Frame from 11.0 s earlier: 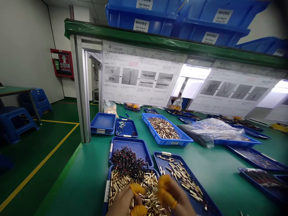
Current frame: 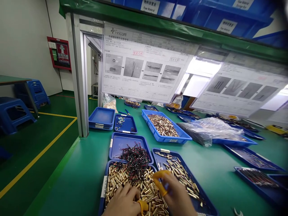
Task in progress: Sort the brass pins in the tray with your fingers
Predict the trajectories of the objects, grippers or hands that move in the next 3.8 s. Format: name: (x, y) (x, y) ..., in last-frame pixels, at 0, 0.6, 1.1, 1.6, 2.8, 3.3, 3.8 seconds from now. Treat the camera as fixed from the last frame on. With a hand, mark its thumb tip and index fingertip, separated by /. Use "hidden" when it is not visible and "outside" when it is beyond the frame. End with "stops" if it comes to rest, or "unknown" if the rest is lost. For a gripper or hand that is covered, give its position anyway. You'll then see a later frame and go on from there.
left hand: (139, 213)/(139, 211) (131, 204)/(138, 204) (134, 192)/(136, 196) (134, 188)/(133, 184) (135, 204)/(141, 206) (133, 200)/(136, 198) (133, 205)/(137, 206)
right hand: (157, 183)/(153, 180) (149, 186)/(147, 184) (138, 196)/(139, 195) (141, 191)/(140, 190) (139, 197)/(142, 197) (142, 193)/(138, 188) (137, 203)/(134, 193)

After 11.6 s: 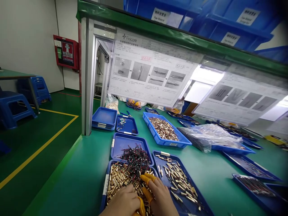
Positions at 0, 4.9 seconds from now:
left hand: (138, 212)/(135, 215) (137, 204)/(142, 204)
right hand: (148, 189)/(139, 181) (172, 178)/(173, 175)

